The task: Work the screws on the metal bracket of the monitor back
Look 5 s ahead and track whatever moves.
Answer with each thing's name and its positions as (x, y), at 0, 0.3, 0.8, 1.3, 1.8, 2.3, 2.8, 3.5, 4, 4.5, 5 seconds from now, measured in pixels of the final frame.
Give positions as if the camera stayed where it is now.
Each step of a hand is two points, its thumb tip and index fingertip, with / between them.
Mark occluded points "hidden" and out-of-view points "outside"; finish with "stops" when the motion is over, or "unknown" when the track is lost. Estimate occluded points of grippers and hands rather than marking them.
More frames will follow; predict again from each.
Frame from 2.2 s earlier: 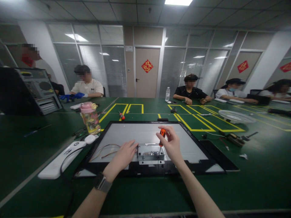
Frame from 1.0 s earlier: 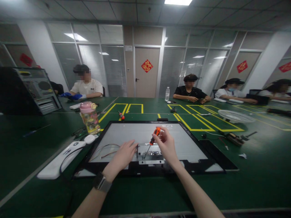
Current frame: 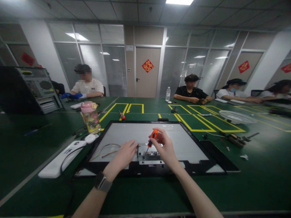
right hand: (151, 138)/(153, 130) (151, 140)/(148, 133) (157, 135)/(153, 136) stops

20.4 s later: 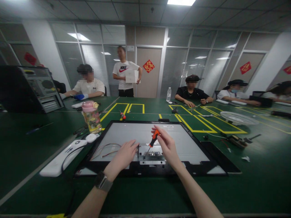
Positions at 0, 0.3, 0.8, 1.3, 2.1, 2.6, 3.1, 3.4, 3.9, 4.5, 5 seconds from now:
right hand: (157, 136)/(153, 126) (156, 136)/(152, 128) (157, 135)/(154, 126) (159, 134)/(154, 128) (155, 136)/(152, 130) (157, 135)/(154, 132) (158, 135)/(155, 134) (160, 132)/(155, 130) (159, 133)/(155, 132) (158, 134)/(155, 132) (158, 133)/(155, 129)

